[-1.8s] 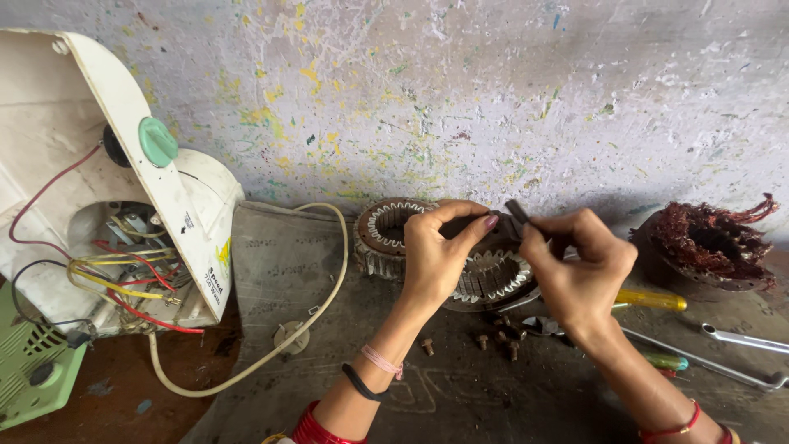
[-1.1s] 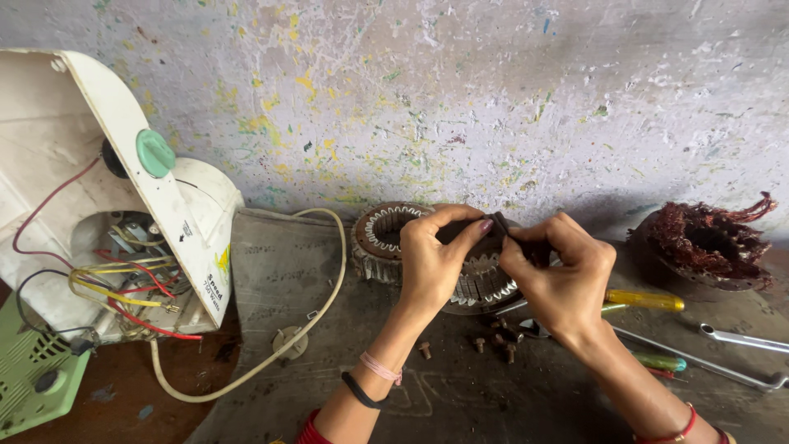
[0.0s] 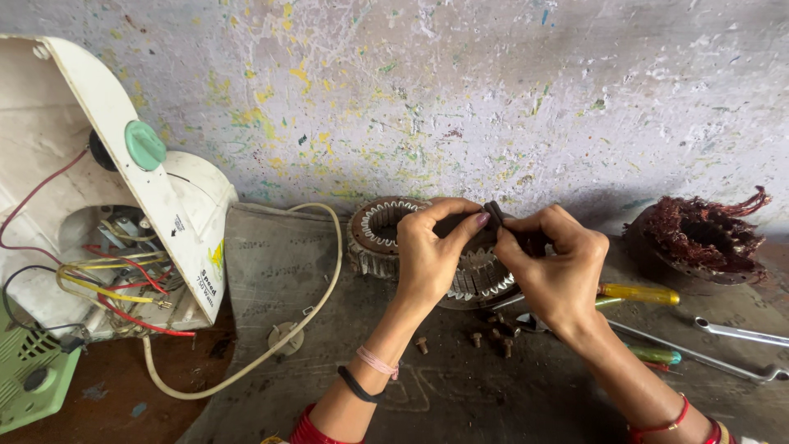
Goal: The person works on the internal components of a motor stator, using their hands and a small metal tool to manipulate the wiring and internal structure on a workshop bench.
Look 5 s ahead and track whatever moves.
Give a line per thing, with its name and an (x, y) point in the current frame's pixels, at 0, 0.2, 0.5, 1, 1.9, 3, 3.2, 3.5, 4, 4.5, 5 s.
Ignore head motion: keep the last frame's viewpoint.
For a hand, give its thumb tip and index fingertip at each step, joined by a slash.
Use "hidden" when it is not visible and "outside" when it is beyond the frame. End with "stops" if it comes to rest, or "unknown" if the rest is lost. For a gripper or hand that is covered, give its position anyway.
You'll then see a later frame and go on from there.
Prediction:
small flat metal file: (496, 215) (496, 220) (498, 222) (523, 198) (503, 219) (501, 227) (510, 220) (500, 219) (498, 214) (500, 226) (501, 225)
right hand: (505, 229)/(512, 226) (504, 235)/(511, 231) (506, 236)/(513, 232) (542, 210)/(545, 206) (518, 227)/(520, 227) (511, 238)/(517, 241) (524, 228)/(528, 231) (510, 229)/(516, 230) (508, 229)/(514, 229) (505, 238)/(512, 237) (509, 235)/(515, 237)

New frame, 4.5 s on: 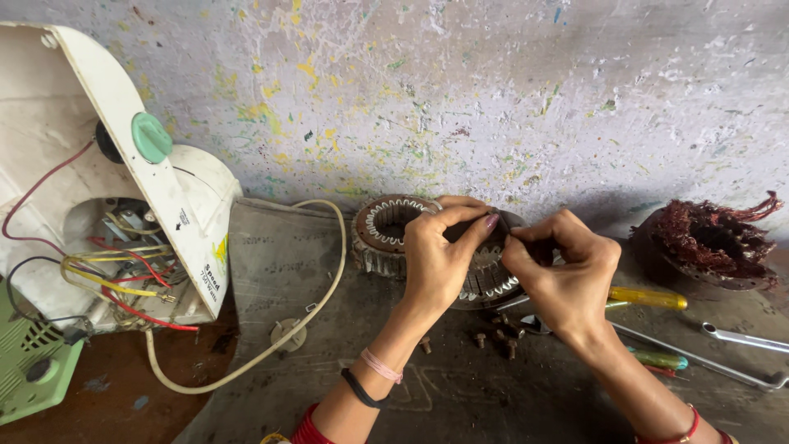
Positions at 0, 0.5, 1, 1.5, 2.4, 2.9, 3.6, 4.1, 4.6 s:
small flat metal file: (507, 227) (508, 226) (510, 219) (510, 211) (509, 217) (503, 220) (502, 218) (506, 227) (502, 217)
right hand: (512, 239)/(519, 239) (516, 237)/(522, 239) (524, 231)/(527, 227) (528, 225)/(532, 208) (523, 229)/(530, 220) (516, 235)/(519, 231) (514, 235)/(519, 232) (515, 245)/(519, 244) (515, 236)/(520, 235)

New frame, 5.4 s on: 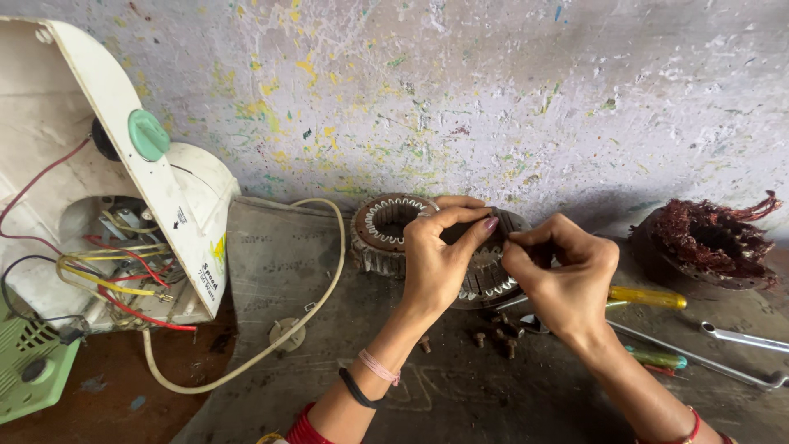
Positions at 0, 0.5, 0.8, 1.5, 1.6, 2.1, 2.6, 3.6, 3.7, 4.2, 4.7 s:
small flat metal file: (505, 227) (525, 199) (507, 218) (508, 210) (517, 204) (511, 221) (509, 227) (544, 192) (539, 191) (491, 201) (490, 190)
left hand: (491, 223)/(491, 212) (489, 219)/(486, 212) (488, 220)/(483, 202) (490, 214)/(487, 207) (494, 213)/(489, 209) (498, 226)/(493, 213) (496, 218)/(494, 211) (472, 206)/(470, 193) (471, 208)/(468, 190) (469, 213)/(469, 194) (460, 210)/(461, 190)
right hand: (512, 242)/(518, 244) (544, 215)/(546, 207) (522, 231)/(525, 215) (523, 227)/(527, 211) (528, 223)/(536, 202) (523, 235)/(528, 233) (515, 238)/(519, 235) (562, 205)/(564, 197) (556, 206)/(561, 199) (497, 218)/(501, 193) (498, 205)/(504, 185)

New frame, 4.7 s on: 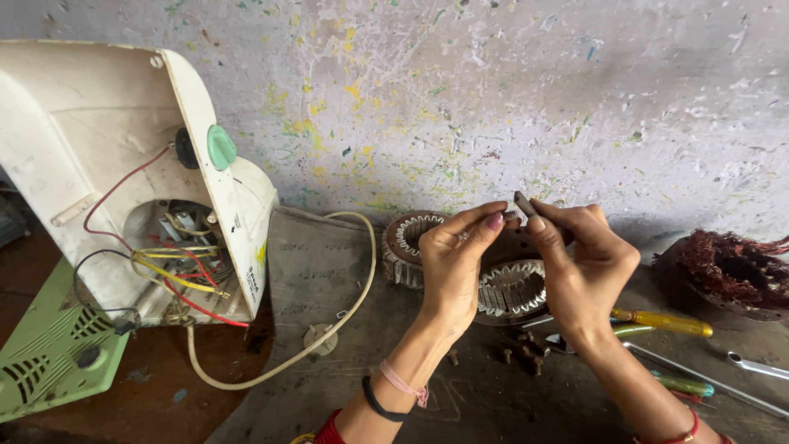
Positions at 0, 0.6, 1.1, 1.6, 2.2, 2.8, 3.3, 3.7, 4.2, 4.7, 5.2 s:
small flat metal file: (526, 206) (525, 210) (551, 216) (573, 211) (559, 220) (556, 222) stops
small rusty bolt: (509, 216) (507, 213) (500, 211) (520, 226) hidden hidden hidden (523, 221) (525, 222) (525, 222) hidden
left hand: (497, 223)/(499, 205) (495, 224)/(497, 206) (491, 219)/(490, 205) (526, 213)/(523, 208) (544, 222)/(524, 214) (535, 229)/(541, 221) (530, 232)/(520, 223) (526, 236)/(529, 213) (529, 240)/(533, 216) (534, 240)/(530, 217) (531, 232)/(539, 218)
right hand: (533, 220)/(540, 202) (531, 225)/(538, 206) (555, 219)/(553, 211) (582, 219)/(583, 211) (570, 228)/(569, 221) (567, 229)/(563, 224) stops

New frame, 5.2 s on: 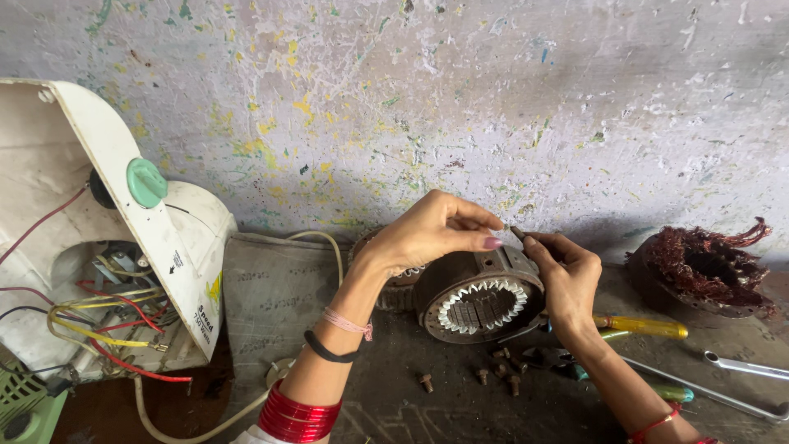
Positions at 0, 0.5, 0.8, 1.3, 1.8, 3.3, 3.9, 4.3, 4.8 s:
left hand: (492, 248)/(500, 232) (490, 254)/(487, 242) (492, 246)/(498, 231) (494, 245)/(489, 239) (493, 237)/(489, 236) (486, 246)/(493, 236) (487, 245)/(489, 240) (495, 250)/(476, 244) (489, 253)/(488, 238)

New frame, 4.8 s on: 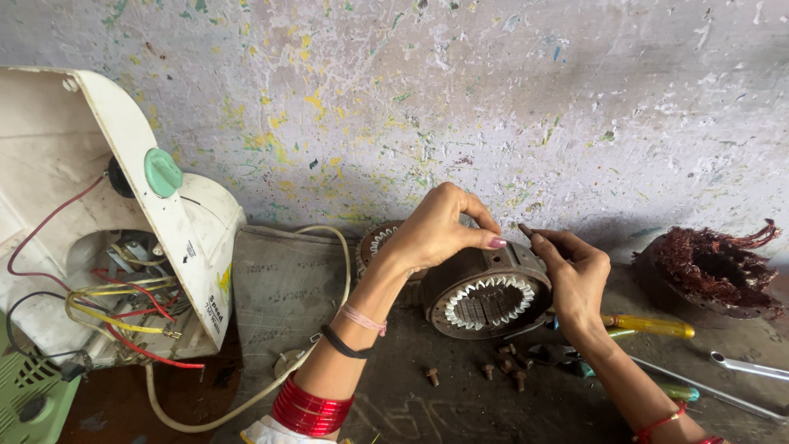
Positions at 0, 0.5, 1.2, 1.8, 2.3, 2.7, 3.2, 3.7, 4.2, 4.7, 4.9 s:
small flat metal file: (526, 231) (525, 230) (526, 227) (493, 233) stops
left hand: (498, 248)/(498, 234) (510, 251)/(479, 236) (500, 251)/(485, 238) (504, 297)/(472, 264) (504, 297)/(476, 260) (502, 298)/(472, 268) (499, 297)/(486, 266) (501, 297)/(489, 268) (502, 296)/(487, 271) (505, 298)/(494, 269) (503, 298)/(487, 269)
right hand: (539, 239)/(535, 233) (539, 238)/(534, 233) (539, 236)/(537, 230) (506, 237)/(497, 221) stops

